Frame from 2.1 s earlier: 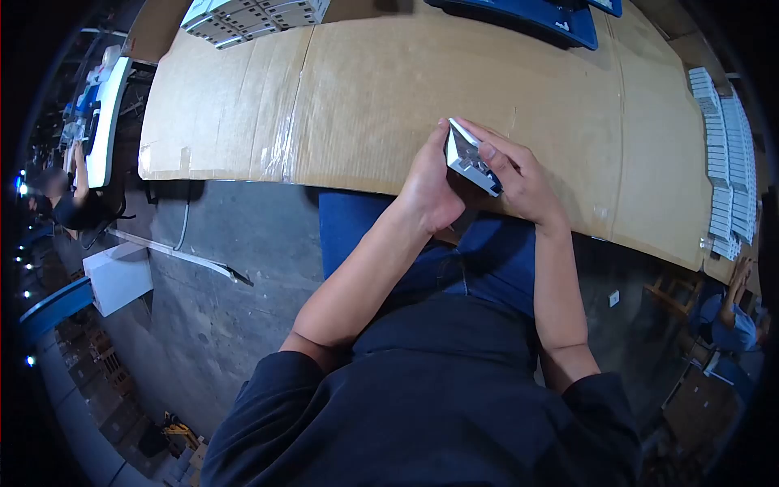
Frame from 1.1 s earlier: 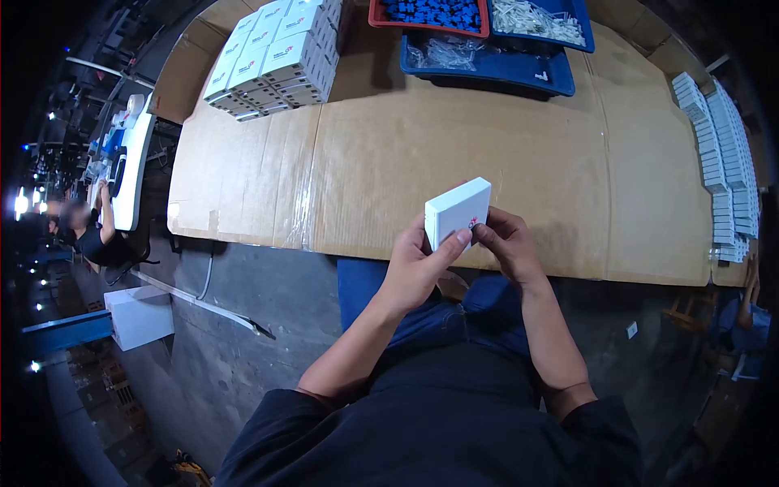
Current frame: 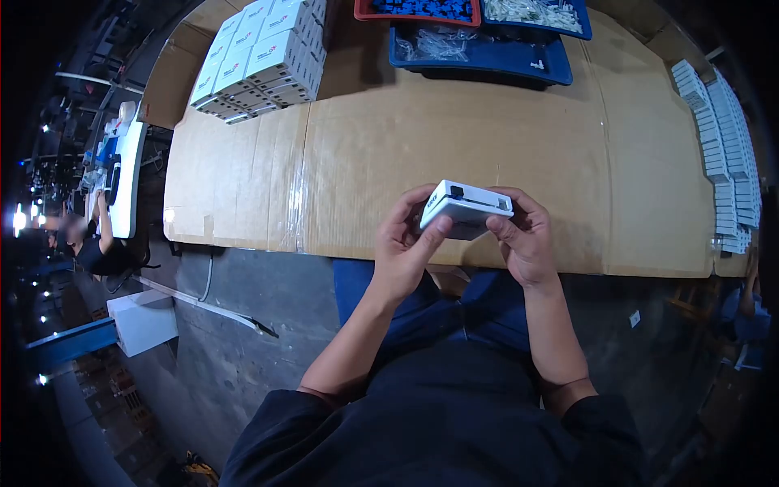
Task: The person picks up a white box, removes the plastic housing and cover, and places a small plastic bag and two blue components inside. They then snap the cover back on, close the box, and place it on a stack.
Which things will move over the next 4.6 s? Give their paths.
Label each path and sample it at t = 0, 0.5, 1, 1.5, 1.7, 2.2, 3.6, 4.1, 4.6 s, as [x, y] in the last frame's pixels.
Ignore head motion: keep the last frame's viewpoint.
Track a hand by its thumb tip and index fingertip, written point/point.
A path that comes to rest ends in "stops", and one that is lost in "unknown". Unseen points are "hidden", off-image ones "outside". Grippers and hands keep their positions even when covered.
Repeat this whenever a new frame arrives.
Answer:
white plastic box with cover: [466, 207] [469, 233] [469, 233] [468, 230] [468, 231] [468, 232] [462, 227] [467, 209] [487, 228]
left hand: [449, 223]/[439, 185] [464, 254]/[460, 218] [460, 252]/[461, 220] [462, 249]/[461, 218] [462, 249]/[460, 218] [462, 247]/[463, 219] [433, 228]/[461, 230] [459, 256]/[438, 218] [444, 258]/[447, 243]
right hand: [485, 225]/[485, 196] [477, 258]/[481, 220] [475, 257]/[481, 220] [474, 253]/[480, 218] [474, 255]/[480, 220] [474, 250]/[479, 221] [486, 221]/[489, 181] [441, 252]/[487, 179] [474, 266]/[516, 191]

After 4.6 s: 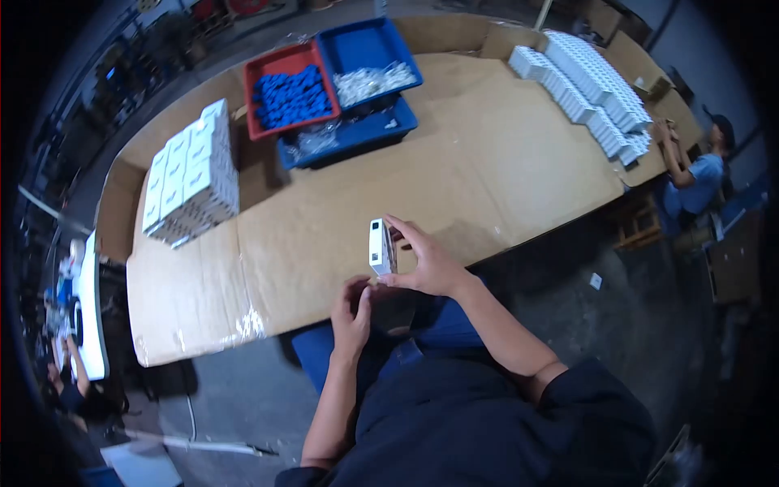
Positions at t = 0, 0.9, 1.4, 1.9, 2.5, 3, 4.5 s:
white plastic box with cover: [382, 247] [593, 124] [607, 100] [609, 108] hidden hidden hidden
left hand: [368, 290]/[366, 279] [398, 252]/[393, 241] [405, 242]/[393, 231] [398, 251]/[390, 235] [390, 249]/[380, 240] [317, 314]/[306, 302] [233, 272]/[211, 268]
right hand: [386, 278]/[390, 213] [579, 123]/[604, 124] [595, 100]/[616, 100] [600, 104]/[612, 103] [532, 168]/[529, 158] [446, 249]/[442, 236] [214, 109]/[225, 109]

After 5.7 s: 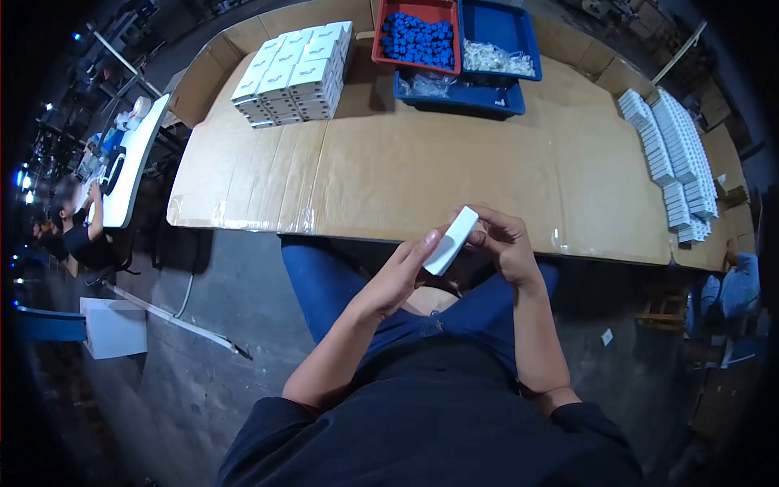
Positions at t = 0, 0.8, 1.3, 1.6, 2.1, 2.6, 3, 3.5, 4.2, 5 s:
white plastic box with cover: [452, 241] [423, 215] [421, 217] [421, 217] [420, 218] [419, 217] [406, 214] [407, 216] [403, 218] [399, 232]
left hand: [435, 231]/[459, 231] [419, 206]/[439, 218] [413, 211]/[435, 225] [414, 210]/[436, 224] [412, 211]/[435, 223] [413, 213]/[432, 222] [411, 215]/[394, 190] [410, 220]/[396, 193] [412, 226]/[390, 190] [422, 257]/[387, 200]
right hand: [465, 236]/[458, 210] [420, 239]/[429, 197] [427, 237]/[425, 202] [428, 237]/[425, 201] [430, 236]/[424, 202] [431, 237]/[422, 201] [414, 238]/[414, 212] [419, 238]/[413, 215] [427, 222]/[413, 210] [403, 234]/[401, 218]

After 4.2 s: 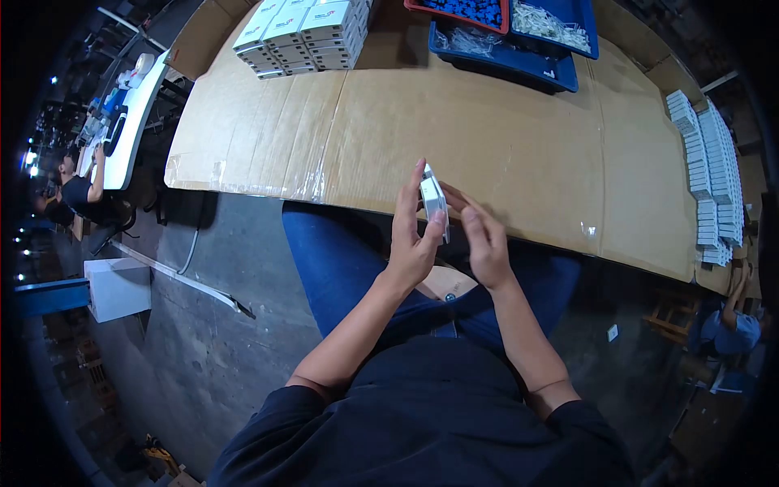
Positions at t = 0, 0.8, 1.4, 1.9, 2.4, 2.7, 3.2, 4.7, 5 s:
white plastic box with cover: [435, 201] [429, 220] [428, 222] [432, 225] [431, 221] [420, 210] [457, 230] [433, 211] [433, 212]
left hand: [445, 213]/[420, 164] [457, 261]/[416, 178] [433, 238]/[421, 191] [435, 242]/[426, 194] [431, 243]/[424, 187] [399, 214]/[413, 174] [433, 214]/[470, 217] [434, 208]/[453, 213] [432, 210]/[450, 214]
right hand: [464, 211]/[447, 192] [434, 224]/[431, 199] [439, 229]/[428, 211] [446, 228]/[425, 231] [443, 231]/[433, 211] [433, 267]/[447, 212] [446, 268]/[462, 203] [453, 233]/[453, 209] [451, 233]/[451, 209]

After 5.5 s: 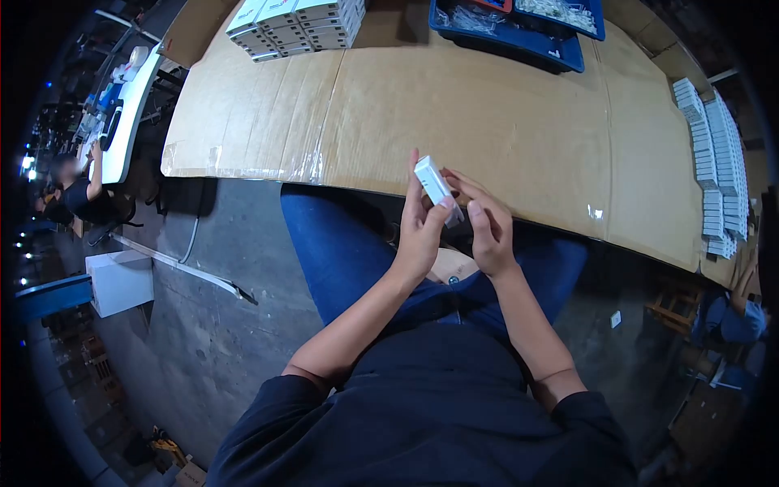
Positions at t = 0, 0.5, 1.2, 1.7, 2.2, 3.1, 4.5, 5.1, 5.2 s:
white plastic box with cover: [437, 189] [455, 194] [450, 194] [449, 197] [433, 187] [450, 195] [457, 207] [437, 187] [435, 187]
left hand: [447, 195]/[417, 154] [469, 222]/[435, 166] [459, 221]/[432, 169] [458, 224]/[430, 171] [429, 189]/[432, 167] [448, 192]/[444, 164] [444, 197]/[468, 205] [443, 193]/[427, 155] [439, 193]/[423, 156]
right hand: [467, 203]/[453, 180] [464, 206]/[460, 179] [462, 214]/[458, 184] [462, 216]/[457, 187] [478, 187]/[468, 185] [451, 232]/[456, 174] [471, 233]/[461, 181] [447, 221]/[452, 184] [446, 224]/[451, 184]

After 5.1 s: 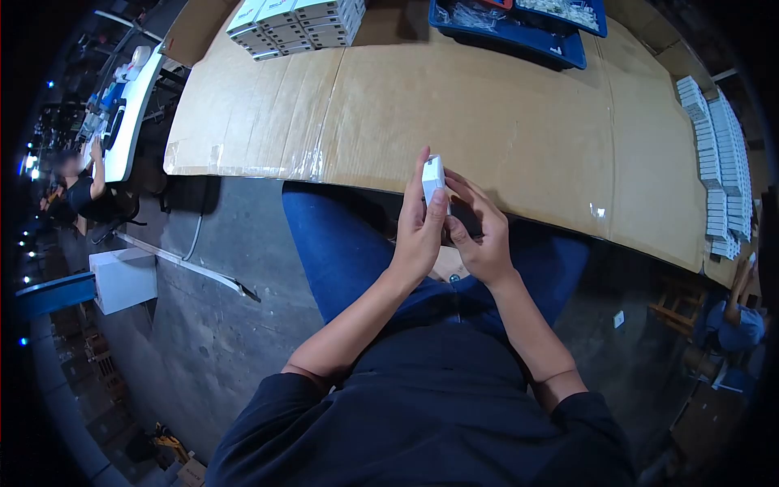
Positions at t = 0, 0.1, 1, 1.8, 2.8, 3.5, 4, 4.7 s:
white plastic box with cover: [435, 184] [433, 184] [433, 200] [445, 206] [441, 210] [440, 191] [468, 210] [468, 200]
left hand: [441, 190]/[425, 152] [437, 190]/[421, 153] [434, 218]/[428, 159] [452, 235]/[426, 159] [441, 226]/[435, 178] [449, 215]/[422, 158] [453, 192]/[485, 196] [472, 207]/[448, 168]
right hand: [444, 219]/[450, 181] [443, 221]/[449, 181] [468, 191]/[448, 179] [462, 190]/[437, 193] [455, 212]/[433, 209] [462, 219]/[453, 187] [454, 248]/[475, 181] [504, 216]/[478, 176]

